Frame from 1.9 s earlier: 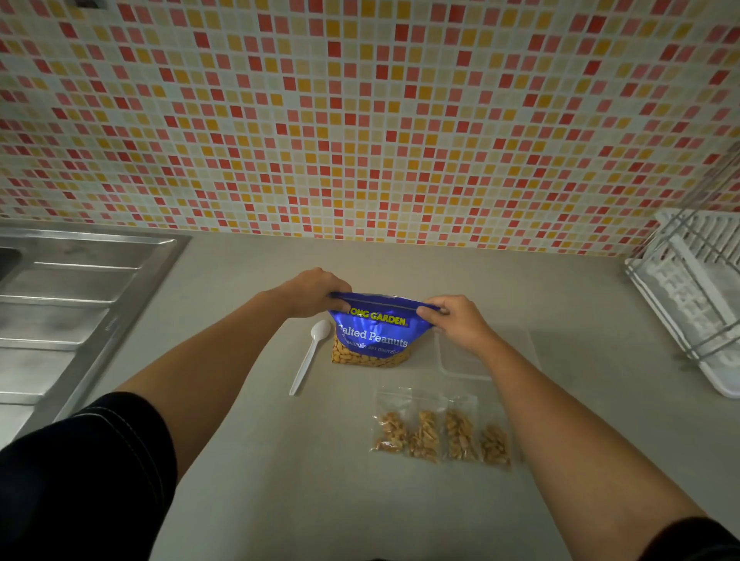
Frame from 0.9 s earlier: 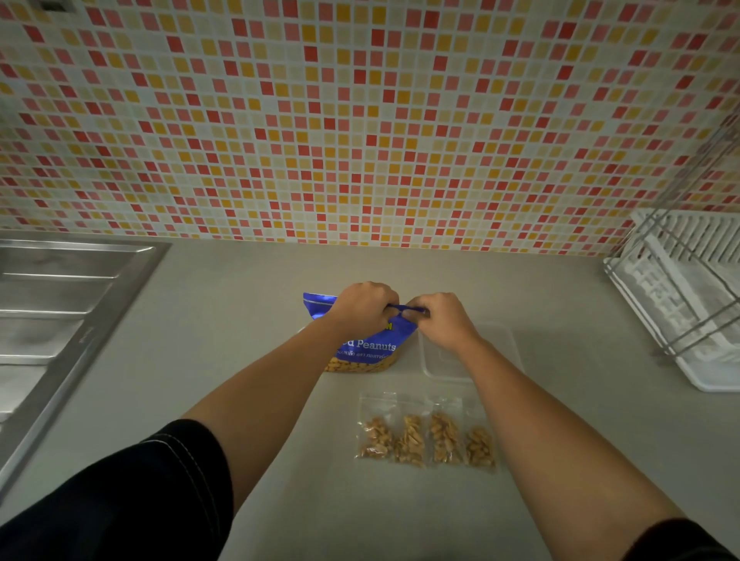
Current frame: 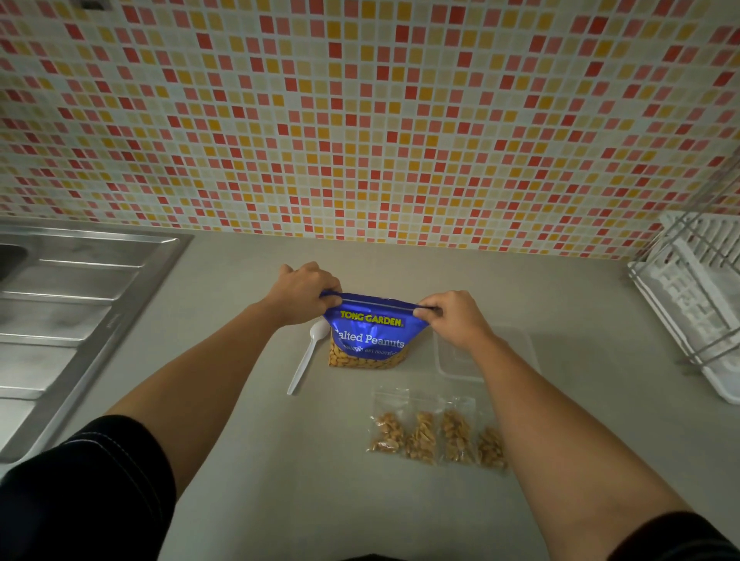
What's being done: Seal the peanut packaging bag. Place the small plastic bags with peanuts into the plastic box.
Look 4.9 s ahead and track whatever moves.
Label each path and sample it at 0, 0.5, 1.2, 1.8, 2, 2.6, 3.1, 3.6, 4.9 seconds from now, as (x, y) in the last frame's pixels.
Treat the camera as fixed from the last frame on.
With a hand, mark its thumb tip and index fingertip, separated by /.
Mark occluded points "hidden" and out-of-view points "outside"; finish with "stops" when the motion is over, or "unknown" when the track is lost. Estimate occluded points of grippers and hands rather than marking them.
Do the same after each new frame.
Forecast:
small clear bag of peanuts: (490, 442) (490, 442) (490, 442) (490, 442) (490, 442) (490, 442) (490, 442) (490, 442) (508, 440)
small clear bag of peanuts: hidden hidden (528, 443) (528, 443) (529, 439) (561, 435) (578, 433) (580, 428) (555, 458)
left hand: (338, 293)/(336, 288) (326, 295)/(321, 296) (416, 307)/(412, 291) (513, 426)/(503, 415) (509, 425)/(499, 409) (552, 413)/(553, 398) (573, 406)/(564, 397) (556, 399)/(550, 399) (514, 424)/(506, 415)
right hand: (418, 310)/(416, 314) (415, 312)/(415, 311) (474, 309)/(464, 301) (547, 421)/(553, 420) (533, 425)/(537, 414) (573, 409)/(567, 405) (574, 403)/(571, 405) (577, 400)/(571, 400) (554, 416)/(551, 402)

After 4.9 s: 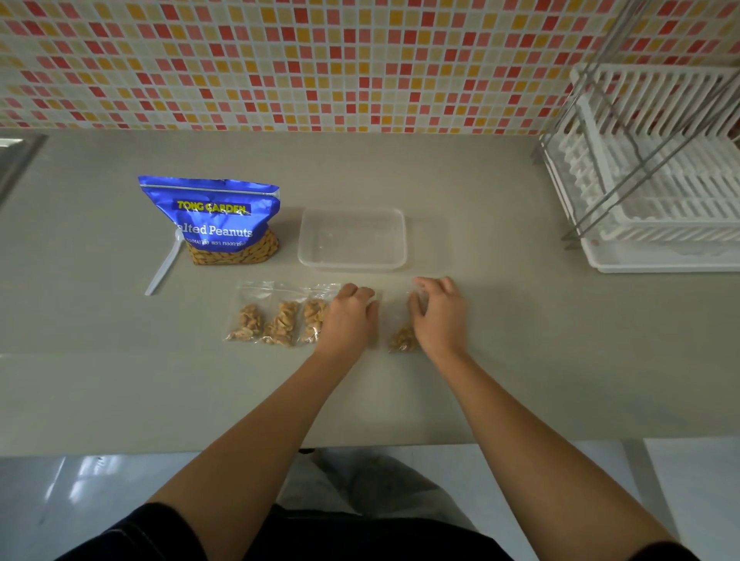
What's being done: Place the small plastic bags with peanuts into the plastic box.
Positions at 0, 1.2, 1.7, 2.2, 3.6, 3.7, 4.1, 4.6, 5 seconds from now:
small clear bag of peanuts: (370, 320) (365, 297) (371, 291) (375, 294) hidden hidden hidden hidden hidden
left hand: (369, 303)/(367, 297) (364, 273)/(367, 269) (365, 268)/(364, 270) (350, 270)/(348, 274) (300, 311)/(299, 311) (297, 316)/(297, 318) (295, 306)/(295, 302) (305, 299)/(309, 281) (317, 283)/(321, 270)
right hand: (414, 294)/(416, 282) (378, 267)/(376, 267) (381, 267)/(376, 269) (392, 265)/(388, 269) (340, 301)/(336, 281) (334, 300)/(333, 277) (326, 300)/(322, 294) (329, 289)/(335, 277) (334, 277)/(329, 278)

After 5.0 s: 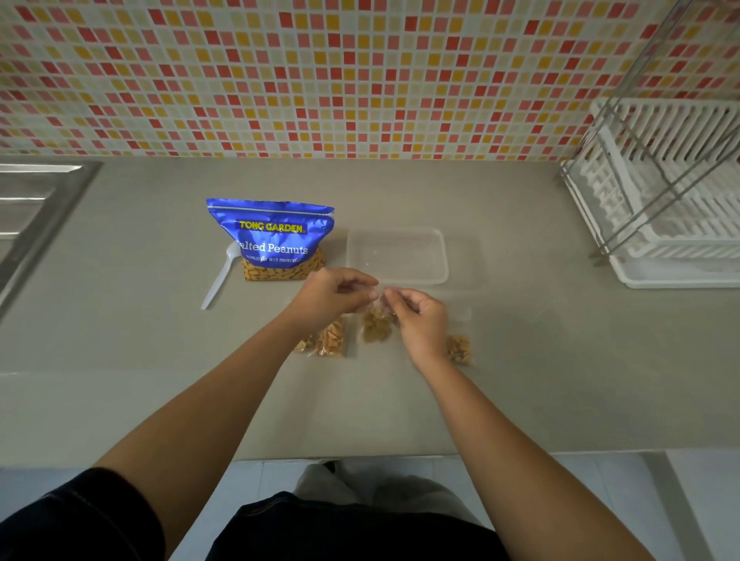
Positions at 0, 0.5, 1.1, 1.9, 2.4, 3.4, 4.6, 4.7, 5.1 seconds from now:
small clear bag of peanuts: hidden hidden hidden (333, 331) (333, 331) (340, 341) (351, 230) stops
small clear bag of peanuts: (376, 319) (381, 312) (381, 317) (401, 339) stops
left hand: (374, 296)/(377, 284) (370, 289)/(368, 292) (374, 315)/(365, 290) (391, 333)/(386, 318) (330, 324)/(327, 333) (332, 312)/(336, 311) (346, 202)/(349, 200) (349, 199)/(351, 198) (353, 195)/(353, 199)
right hand: (387, 291)/(383, 292) (386, 287)/(383, 290) (397, 281)/(390, 285) (424, 347)/(429, 337) (346, 316)/(349, 296) (364, 318)/(357, 311) (371, 201)/(368, 203) (369, 200)/(367, 202) (366, 196)/(362, 199)

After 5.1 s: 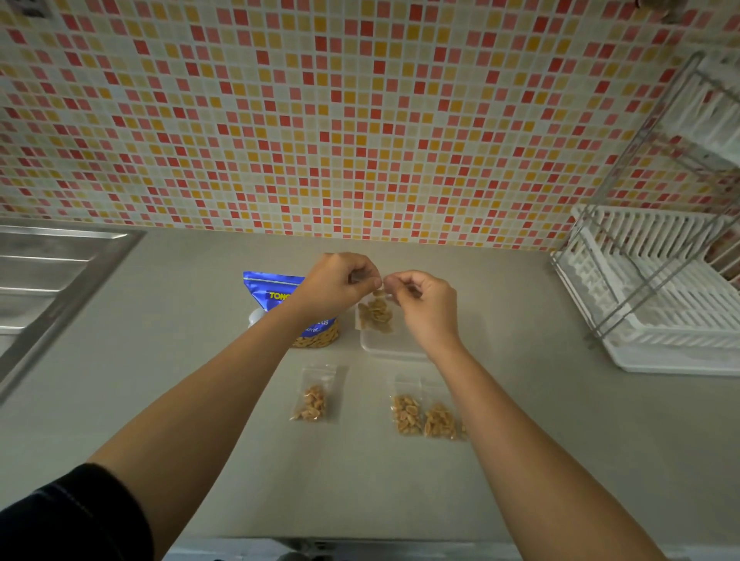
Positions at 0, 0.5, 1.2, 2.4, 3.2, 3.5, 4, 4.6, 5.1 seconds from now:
small clear bag of peanuts: (312, 397) (312, 397) hidden (313, 395) (348, 287) (363, 288) (372, 302) (340, 351) (324, 401)
small clear bag of peanuts: (375, 309) (385, 307) (370, 389) hidden (368, 403) stops
left hand: (378, 278)/(378, 282) (365, 278)/(363, 282) (359, 384)/(362, 376) (305, 372)/(303, 370) (351, 260)/(352, 256) (373, 253)/(371, 259) (362, 264)/(359, 269) (331, 355)/(321, 339) (318, 406)/(317, 392)
right hand: (388, 280)/(385, 281) (397, 277)/(397, 280) (392, 365)/(391, 367) (333, 376)/(334, 374) (377, 261)/(374, 258) (387, 256)/(383, 257) (394, 265)/(390, 269) (366, 320)/(365, 323) (353, 377)/(347, 381)

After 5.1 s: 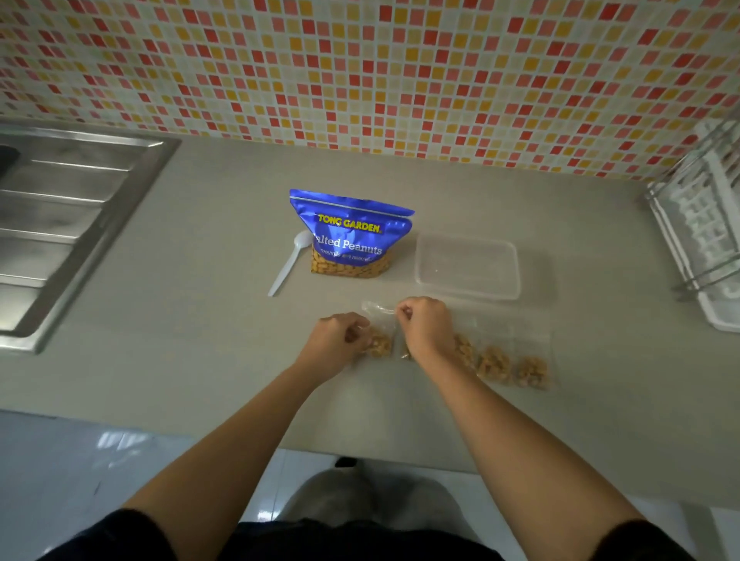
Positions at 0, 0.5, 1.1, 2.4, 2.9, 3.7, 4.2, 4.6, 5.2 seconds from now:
small clear bag of peanuts: (377, 335) (398, 326) (398, 326) (398, 326) (398, 326) (398, 326) (393, 340) (396, 339) (467, 270)
small clear bag of peanuts: (532, 364) (532, 364) (532, 364) (532, 364) (532, 364) (532, 364) (534, 357) (536, 355) (492, 272)
clear plastic box lid: (468, 266) (468, 266) (479, 262) (530, 225) (584, 268) (556, 278) stops
left hand: (368, 338)/(366, 324) (417, 278)/(405, 271) (435, 269)/(434, 274) (489, 192)/(477, 184) (428, 267)/(421, 262) (392, 317)/(391, 301) (381, 342)/(375, 328) (386, 344)/(388, 328) (456, 269)/(452, 253)
right hand: (404, 312)/(397, 316) (474, 275)/(474, 268) (513, 286)/(516, 276) (585, 252)/(595, 228) (594, 292)/(617, 276) (535, 335)/(540, 318) (521, 379)/(519, 354) (537, 374)/(539, 340) (499, 285)/(499, 258)

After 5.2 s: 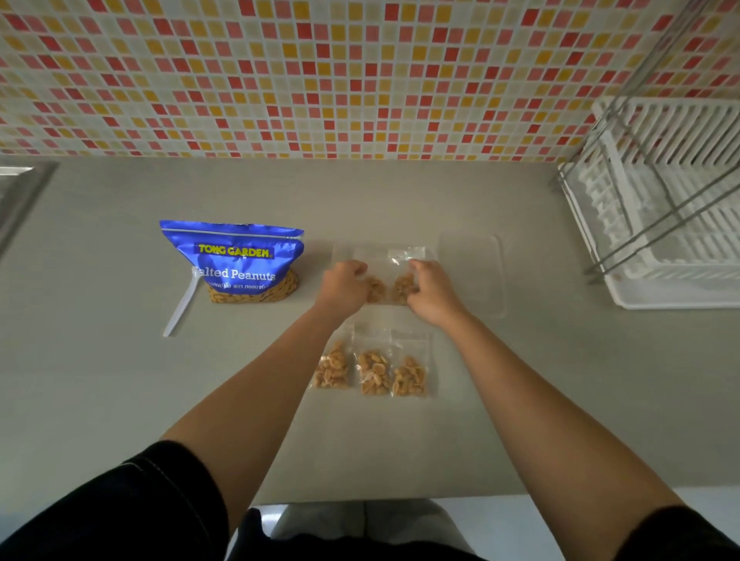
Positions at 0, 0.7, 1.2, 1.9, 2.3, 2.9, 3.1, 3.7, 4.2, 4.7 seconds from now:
small clear bag of peanuts: (333, 363) (333, 363) (333, 364) (367, 368) (371, 270) (371, 278) stops
small clear bag of peanuts: (372, 364) (372, 364) (372, 364) (378, 375) (378, 280) (382, 285) stops
small clear bag of peanuts: (409, 369) (409, 369) (410, 366) (406, 368) (415, 278) (401, 282) (400, 282) (407, 284) stops
clear plastic box lid: (473, 274) (473, 274) (473, 274) (473, 274) (473, 274) (473, 274) (473, 274) (469, 273) (451, 248) (391, 279)
left hand: (363, 281)/(362, 263) (338, 294)/(338, 282) (332, 354)/(327, 353) (371, 365)/(361, 367) (367, 272)/(375, 268) (341, 274)/(344, 261) (338, 287)/(347, 282) (327, 290)/(331, 284) (342, 278)/(335, 254) (337, 284)/(339, 276)
right hand: (410, 292)/(411, 262) (419, 293)/(412, 278) (404, 372)/(409, 352) (403, 376)/(403, 351) (417, 284)/(419, 260) (409, 286)/(410, 271) (406, 285)/(408, 275) (456, 311)/(498, 291) (503, 253)/(514, 242) (443, 274)/(448, 253)

